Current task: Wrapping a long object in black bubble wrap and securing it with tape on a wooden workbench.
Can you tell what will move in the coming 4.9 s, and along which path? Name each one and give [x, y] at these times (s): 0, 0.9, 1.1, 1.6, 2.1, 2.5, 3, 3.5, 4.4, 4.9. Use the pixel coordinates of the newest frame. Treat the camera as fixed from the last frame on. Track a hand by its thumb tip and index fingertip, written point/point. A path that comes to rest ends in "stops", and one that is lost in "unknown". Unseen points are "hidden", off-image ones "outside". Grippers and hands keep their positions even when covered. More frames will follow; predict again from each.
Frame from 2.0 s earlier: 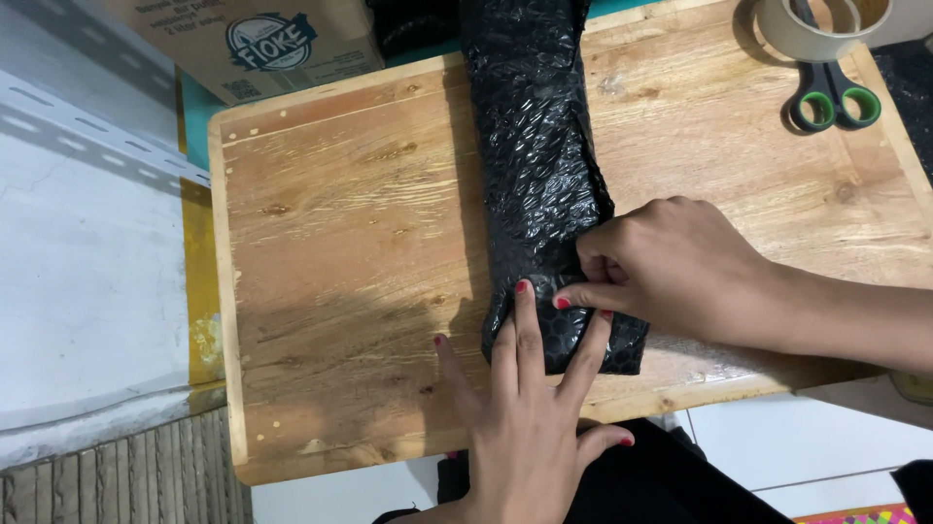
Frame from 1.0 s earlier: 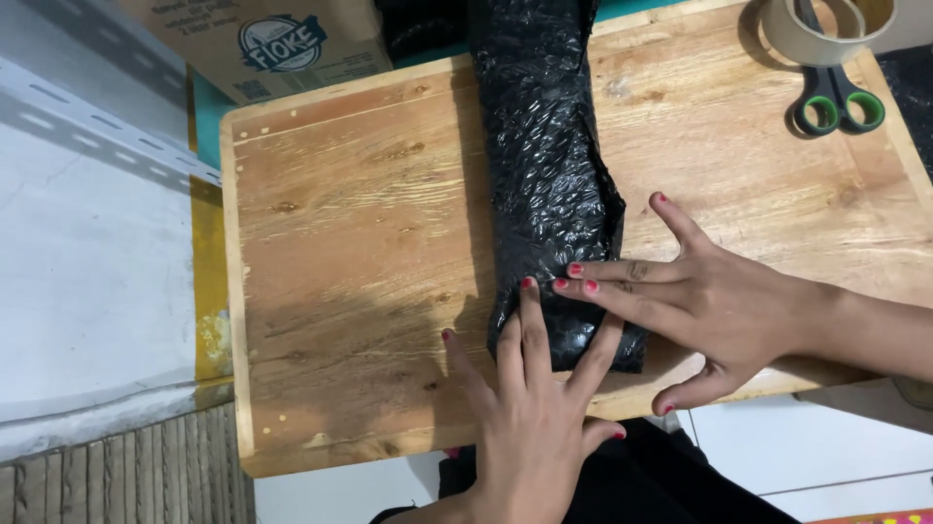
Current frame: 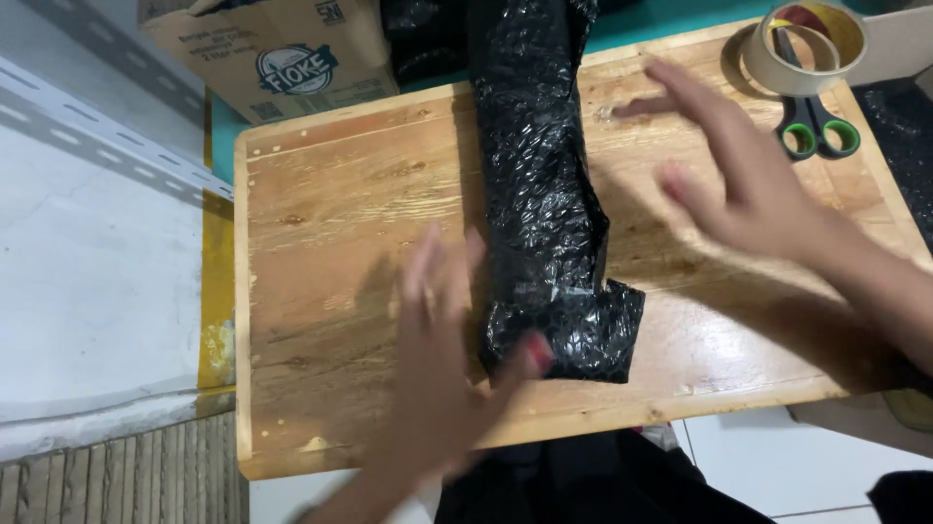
long black bubble-wrapped package: [535, 146] [516, 125] [512, 137] [495, 144] [352, 255] [446, 258] [491, 225] [484, 212] [487, 232] [488, 235]
left hand: [543, 346]/[474, 246] [493, 55]/[489, 38] [489, 66]/[482, 46] [470, 59]/[448, 51] [268, 209]/[226, 194] [250, 388]/[288, 323] [500, 394]/[465, 366] [501, 436]/[471, 456] [485, 464]/[463, 483] [532, 483]/[533, 455]
right hand: [659, 171]/[650, 66] [575, 30]/outside [554, 45]/[545, 17] [521, 113]/[544, 11] [425, 307]/[411, 232] [505, 162]/[439, 186] [454, 137]/[446, 149] [520, 312]/[474, 330] [509, 447]/[520, 415] [542, 373]/[542, 375]

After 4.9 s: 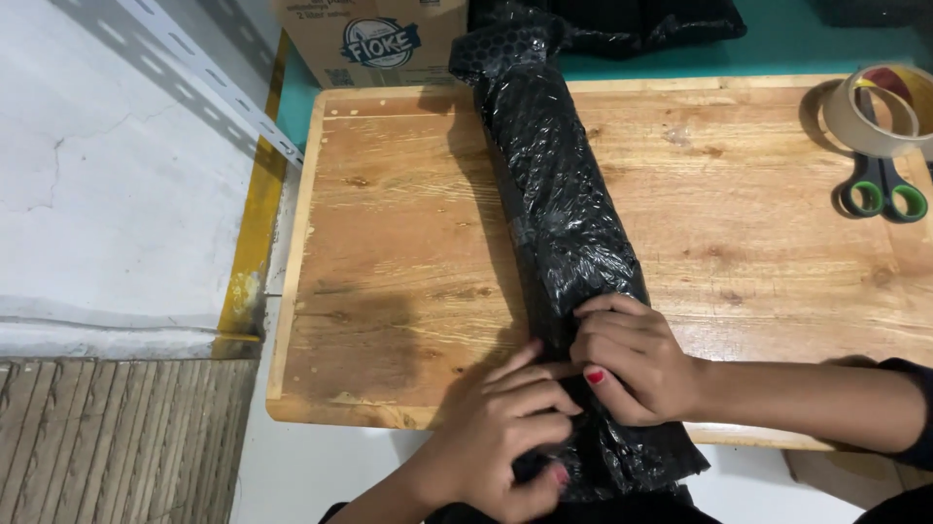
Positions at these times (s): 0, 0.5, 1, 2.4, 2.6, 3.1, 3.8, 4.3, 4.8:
left hand: [564, 468]/[563, 445] [567, 450]/[585, 427] [572, 438]/[543, 398] [570, 440]/[559, 416] [578, 442]/[553, 380] [573, 450]/[558, 370] [571, 444]/[575, 374] [530, 368]/[558, 337] [524, 371]/[564, 326]
right hand: [592, 366]/[584, 370] [678, 379]/[629, 367] [721, 493]/[593, 402] outside [657, 484]/[582, 430] [598, 500]/[570, 444] [747, 464]/[678, 403] [645, 327]/[602, 317] [630, 340]/[593, 320]

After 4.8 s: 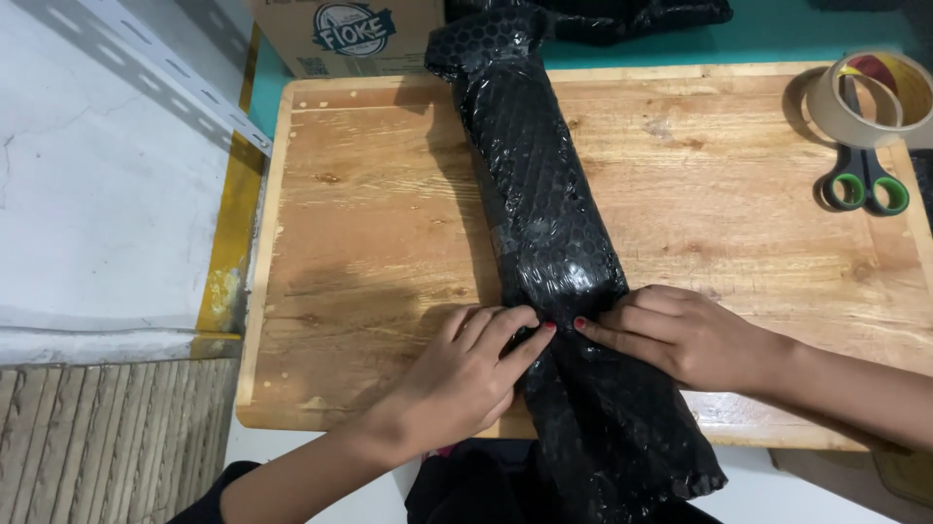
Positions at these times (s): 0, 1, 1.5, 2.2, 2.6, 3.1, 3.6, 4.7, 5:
long black bubble-wrapped package: [548, 230] [549, 224] [543, 223] [545, 200] [549, 190] [546, 183] [535, 179] stops
left hand: [510, 372]/[550, 327] [527, 367]/[551, 348] [536, 341]/[540, 331] [516, 274]/[529, 239] [536, 249]/[528, 288] [520, 238]/[482, 298] [507, 225]/[469, 180] [484, 194]/[482, 232] [478, 194]/[477, 207]
right hand: [618, 341]/[580, 321] [627, 346]/[591, 329] [619, 349]/[591, 294] [618, 277]/[622, 285] [617, 266]/[625, 282] [619, 246]/[610, 235] [596, 206]/[592, 216] [586, 169]/[569, 143] [564, 202]/[555, 167]

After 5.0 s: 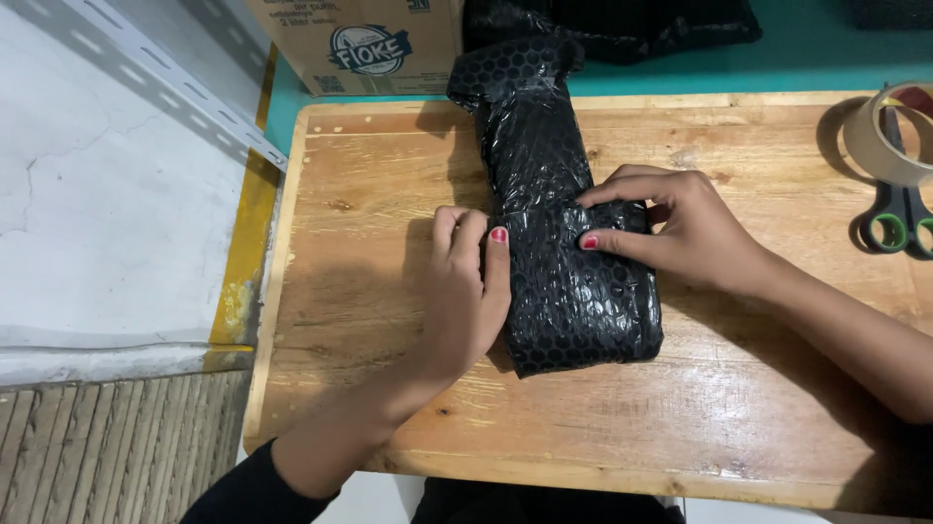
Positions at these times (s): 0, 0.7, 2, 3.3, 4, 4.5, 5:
long black bubble-wrapped package: [550, 213] [552, 212] [548, 210] [547, 192] [559, 218] [553, 203] [549, 202]
small piece of clear tape: hidden hidden hidden outside [571, 182] [550, 218] [541, 223]
left hand: [495, 231]/[493, 243] [498, 233]/[512, 224] [641, 364]/[581, 230] [547, 246]/[553, 236] [512, 281]/[537, 245] [504, 286]/[536, 233] [514, 297]/[529, 232]
right hand: [585, 243]/[577, 205] [579, 226]/[578, 225] [595, 215]/[634, 233] outside [562, 178]/[600, 203] [547, 212]/[586, 229] [540, 214]/[583, 226]

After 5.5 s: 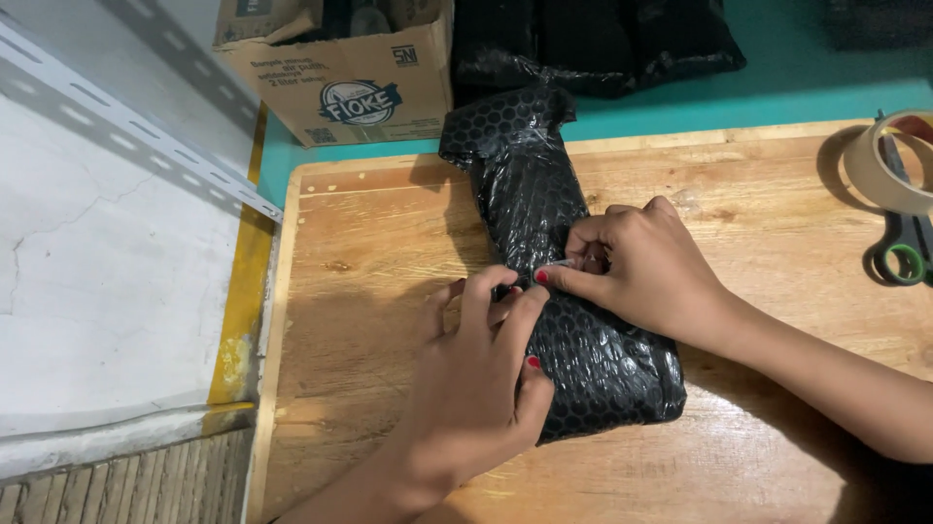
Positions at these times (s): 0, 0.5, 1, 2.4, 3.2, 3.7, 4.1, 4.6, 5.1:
left hand: [529, 368]/[538, 298] [515, 351]/[522, 308] [518, 352]/[526, 294] [543, 364]/[529, 285] [546, 366]/[533, 282] [548, 365]/[539, 276] [570, 369]/[553, 271] [601, 397]/[578, 294] [403, 262]/[429, 207]
right hand: [541, 274]/[587, 280] [539, 271]/[582, 280] [540, 270]/[587, 280] [590, 249]/[592, 249] [562, 438]/[547, 279] [623, 359]/[614, 239] [611, 412]/[592, 262] [631, 395]/[602, 250] [557, 438]/[528, 382]

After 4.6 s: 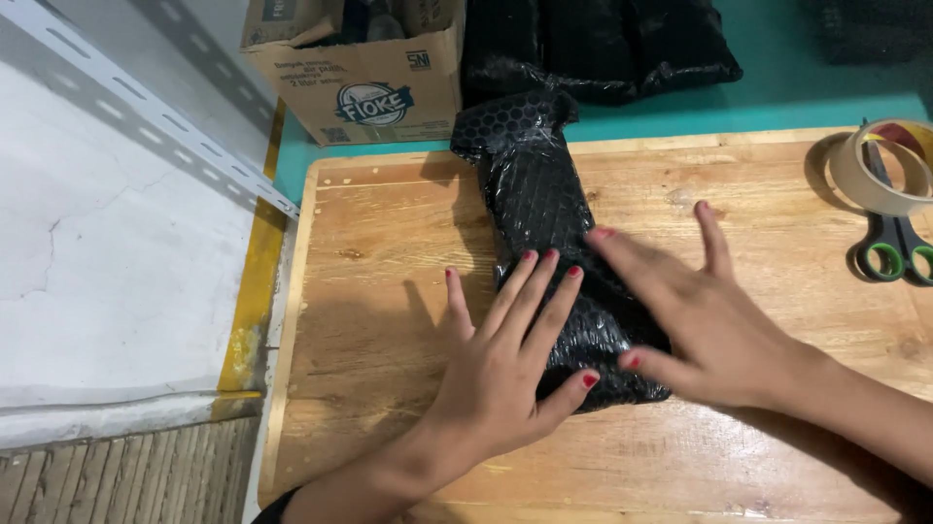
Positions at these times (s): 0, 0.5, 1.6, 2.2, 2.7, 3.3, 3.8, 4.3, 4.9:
long black bubble-wrapped package: [550, 245] [544, 251] [630, 230] [633, 232] [627, 233] [590, 288] [602, 303] [607, 299] [613, 294]
left hand: [595, 367]/[576, 273] [415, 245]/[441, 194] [591, 272]/[601, 231] [592, 252]/[590, 241] [634, 293]/[641, 210] [615, 339]/[642, 273] [678, 287]/[682, 248] [674, 274]/[677, 265] [671, 265]/[672, 261]
right hand: [622, 362]/[598, 233] [555, 412]/[528, 356] [670, 301]/[686, 258] [664, 293]/[683, 262] [653, 317]/[689, 239] [688, 363]/[671, 257] [708, 314]/[686, 253] [734, 297]/[715, 263] [801, 277]/[782, 249]

